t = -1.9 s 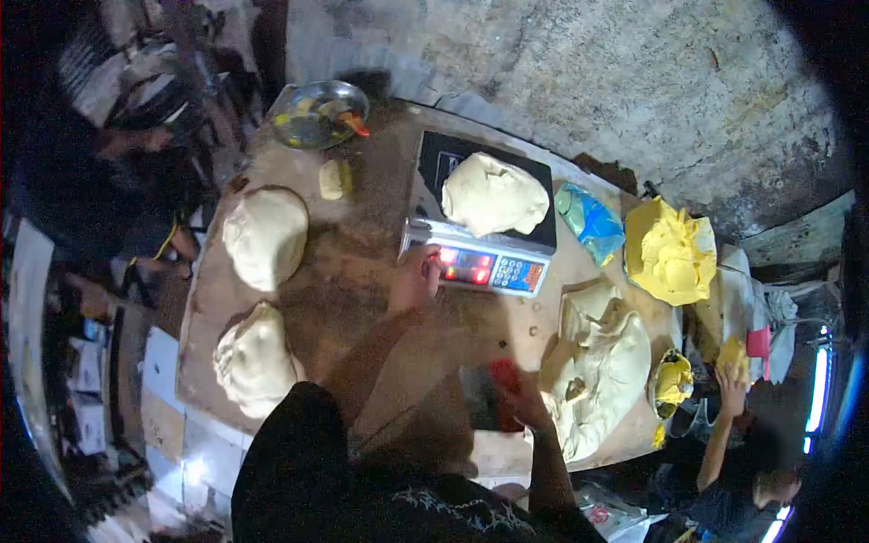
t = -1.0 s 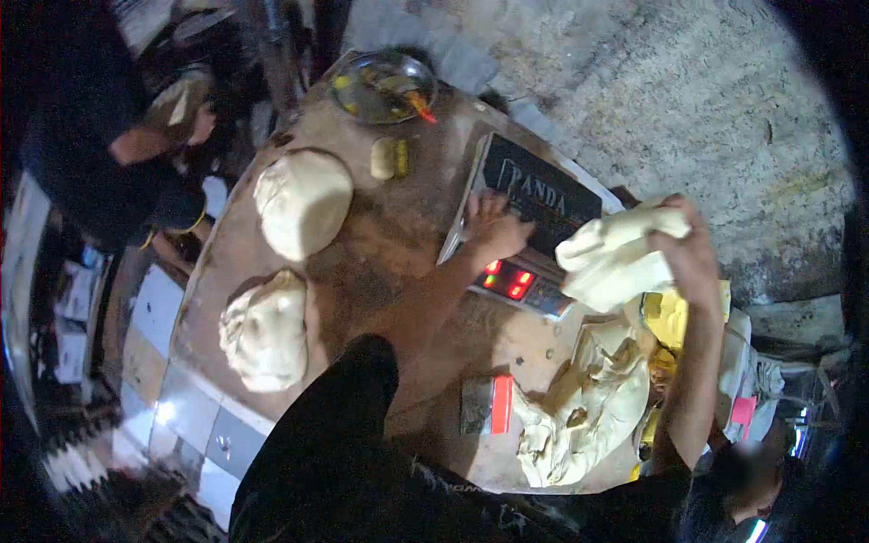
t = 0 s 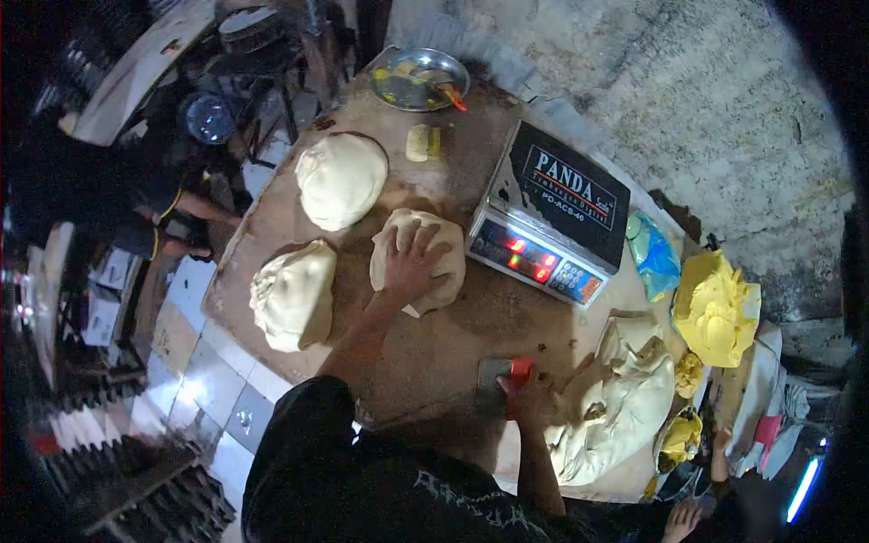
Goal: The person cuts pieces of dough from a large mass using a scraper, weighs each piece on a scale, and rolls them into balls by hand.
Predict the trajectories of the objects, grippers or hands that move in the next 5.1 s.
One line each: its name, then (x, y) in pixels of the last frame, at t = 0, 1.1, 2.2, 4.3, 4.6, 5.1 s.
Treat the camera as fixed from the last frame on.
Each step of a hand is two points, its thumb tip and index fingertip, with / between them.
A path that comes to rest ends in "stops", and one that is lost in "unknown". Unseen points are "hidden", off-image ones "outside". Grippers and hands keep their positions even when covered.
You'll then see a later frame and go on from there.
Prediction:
metal dough scraper with red handle: (504, 386) (641, 456) (615, 512) (559, 541) outside (621, 529)
lumpy dough portion: hidden hidden (544, 443) (576, 198) stops
left hand: (441, 271)/(444, 244) (581, 439)/(584, 419) (566, 437)/(576, 407) (588, 143)/(579, 133) (497, 429)/(486, 400) (555, 468)/(548, 452)
right hand: (503, 376)/(535, 360) (634, 472)/(649, 455) (617, 517)/(632, 508) outside outside (616, 537)/(623, 528)

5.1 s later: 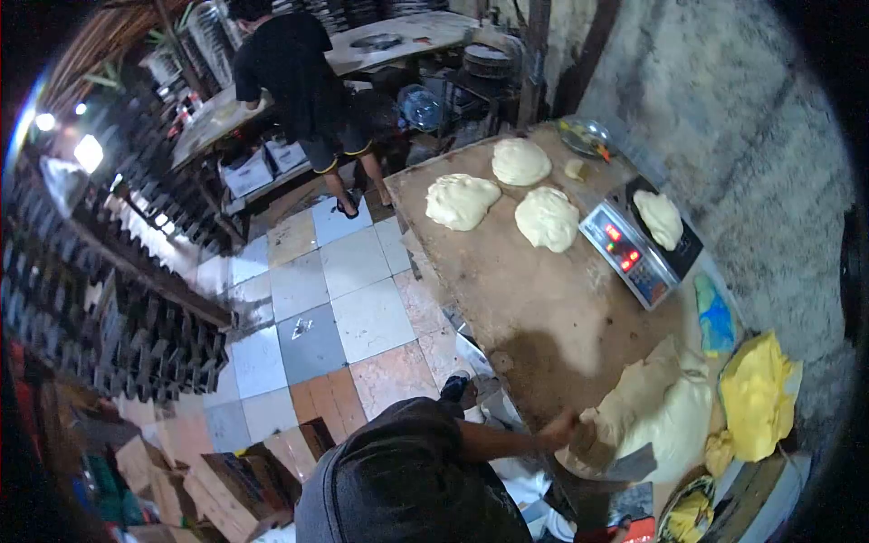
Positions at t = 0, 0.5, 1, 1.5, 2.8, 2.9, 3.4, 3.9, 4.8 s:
metal dough scraper with red handle: (630, 516) (646, 487) (591, 356) (650, 430) (585, 393) (587, 380) (649, 355) (641, 417) (594, 364)
left hand: (581, 433)/(580, 418) (570, 402)/(578, 397) (530, 388)/(540, 380) (660, 138)/(659, 123) (549, 392)/(551, 382) (551, 380)/(550, 374) (662, 171)/(666, 158) (643, 186)/(647, 189) (557, 359)/(556, 355)
right hand: (623, 520)/(628, 524) (656, 493)/(663, 495) (591, 358)/(598, 351) (659, 425)/(668, 440) (579, 401)/(599, 391) (583, 380)/(603, 373) (655, 351)/(663, 355) (652, 419)/(662, 427) (591, 363)/(596, 368)

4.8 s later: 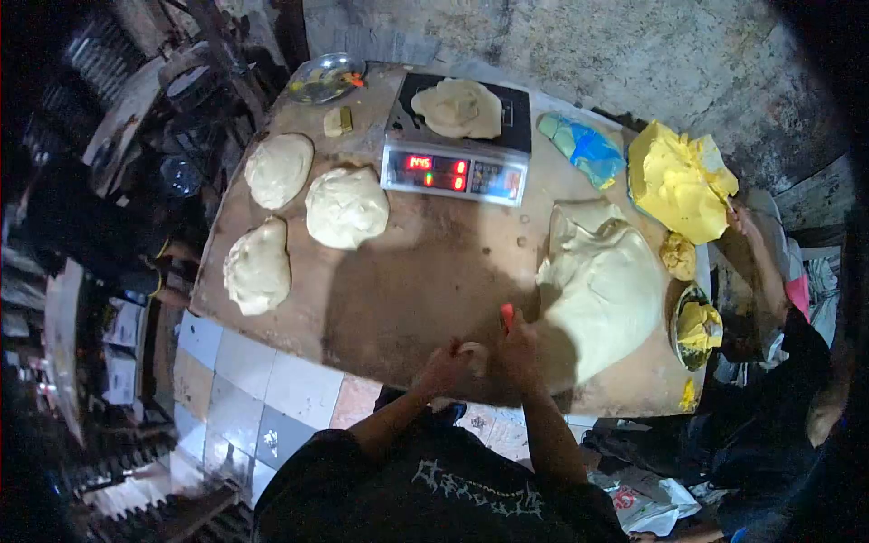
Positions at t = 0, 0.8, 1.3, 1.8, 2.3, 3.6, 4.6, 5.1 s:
metal dough scraper with red handle: (506, 323) (573, 329) (616, 445) (512, 320) (520, 252) (592, 415) (397, 82) (430, 29)
left hand: (469, 345)/(465, 337) (426, 122)/(434, 114) (551, 347)/(540, 322) (475, 329)/(475, 325) (467, 79)/(460, 60) (542, 366)/(536, 351) (398, 116)/(400, 112) (443, 194)/(446, 189)
right hand: (503, 326)/(511, 323) (588, 340)/(598, 334) (626, 435)/(640, 423) (509, 322)/(522, 315) (537, 261)/(550, 249) (595, 409)/(607, 395) (397, 78)/(407, 68) (439, 29)/(459, 21)

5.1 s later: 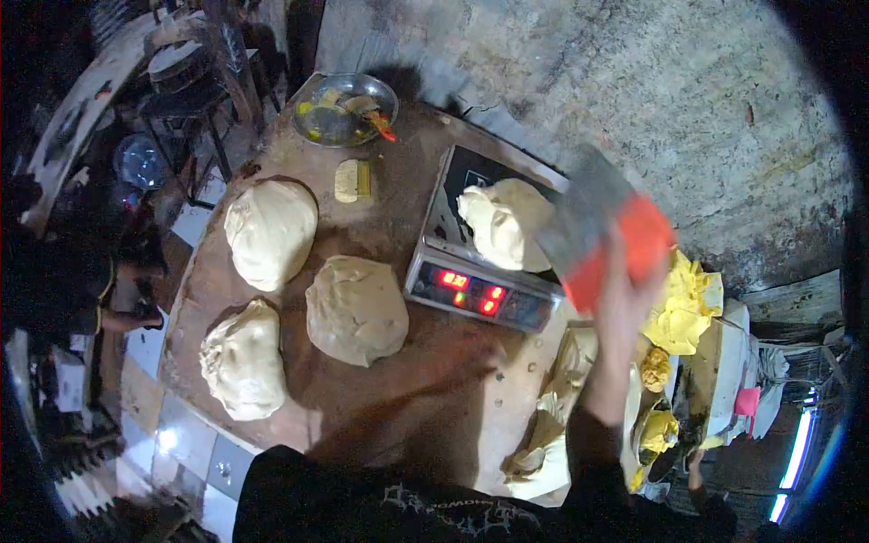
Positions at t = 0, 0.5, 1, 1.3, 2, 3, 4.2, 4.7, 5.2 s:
metal dough scraper with red handle: (604, 231) (617, 476) (573, 335) (460, 188) (629, 467) (514, 355) stops
lumpy dough portion: (508, 224) (508, 224) (508, 224) (508, 224) (508, 224) (547, 226) (371, 428) stops
left hand: (496, 360)/(496, 348) (524, 483)/(529, 472) (493, 247)/(480, 235) (458, 286)/(456, 287) (533, 506)/(544, 479) (469, 245)/(468, 221) (408, 431)/(393, 403) (302, 370)/(303, 350) (394, 490)/(403, 472)
right hand: (608, 227)/(627, 215) (636, 495)/(647, 484) (583, 339)/(593, 319) (464, 183)/(469, 161) (640, 487)/(650, 475) (564, 205)/(572, 196) (541, 456)/(542, 448) (394, 476)/(404, 449) (491, 372)/(506, 353)

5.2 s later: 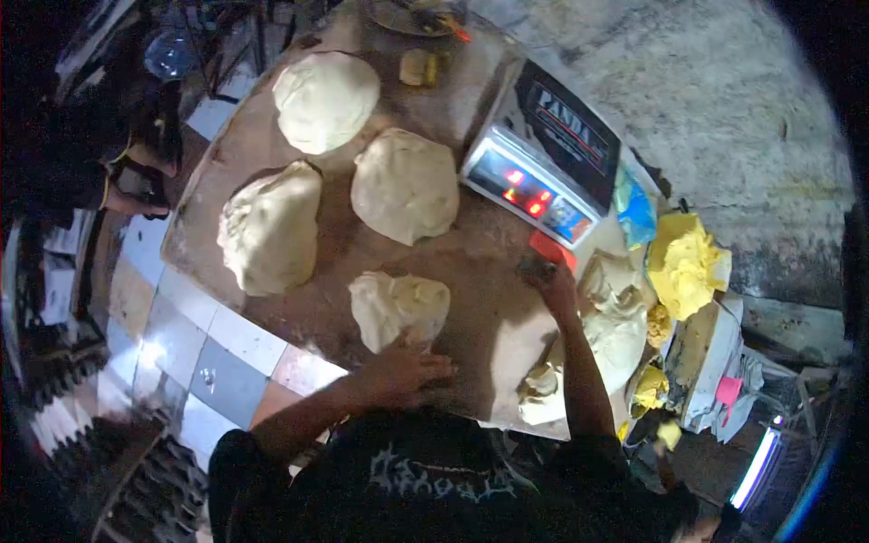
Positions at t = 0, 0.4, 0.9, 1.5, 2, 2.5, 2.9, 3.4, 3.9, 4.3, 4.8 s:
metal dough scraper with red handle: (546, 259) (539, 262) (586, 384) (557, 332) (587, 357) (565, 397) (577, 407) (548, 346) (572, 341) (671, 411) (619, 406)
oval dough portion: hidden hidden hidden hidden (543, 429) (536, 409) (527, 413) (495, 386) (505, 366) (642, 126) (570, 129)
left hand: (431, 378)/(444, 357) (511, 450)/(517, 432) (542, 412)/(531, 402) (548, 416)/(536, 404) (519, 467)/(507, 457) (557, 434)/(563, 421) (509, 427)/(509, 419) (477, 374)/(456, 357) (514, 309)/(518, 302) (675, 92)/(661, 72) (691, 156)/(686, 139)
right hand: (531, 272)/(546, 257) (539, 292)/(573, 254) (608, 399)/(607, 388) (568, 353)/(568, 341) (597, 383)/(604, 374) (587, 414)/(593, 406) (587, 423)/(594, 413) (560, 362)/(567, 349) (607, 358)/(605, 345) (684, 418)/(684, 412) (639, 408)/(642, 401)

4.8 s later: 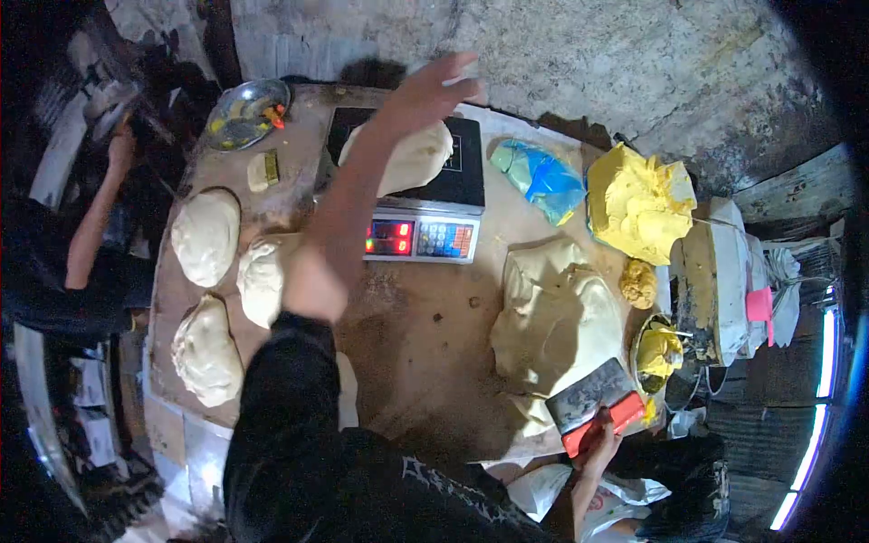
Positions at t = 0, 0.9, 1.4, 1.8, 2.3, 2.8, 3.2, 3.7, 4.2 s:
metal dough scraper with red handle: (595, 407) (583, 469) (543, 434) (363, 174) (325, 170) (668, 427) (615, 450) (585, 390) (504, 345)
left hand: (474, 100)/(471, 83) (516, 428)/(511, 413) (385, 317)/(376, 303) (358, 187)/(342, 177) (408, 400)/(418, 380) (594, 405)/(585, 369) (565, 396)/(569, 382) (526, 375)/(529, 355) (395, 260)/(405, 258)
right hand: (604, 410)/(612, 397) (586, 472)/(593, 462) (548, 430)/(551, 419) (367, 188)/(367, 168) (337, 173)/(340, 159) (670, 432)/(675, 421) (620, 451)/(623, 444) (584, 396)/(590, 392) (493, 338)/(502, 322)

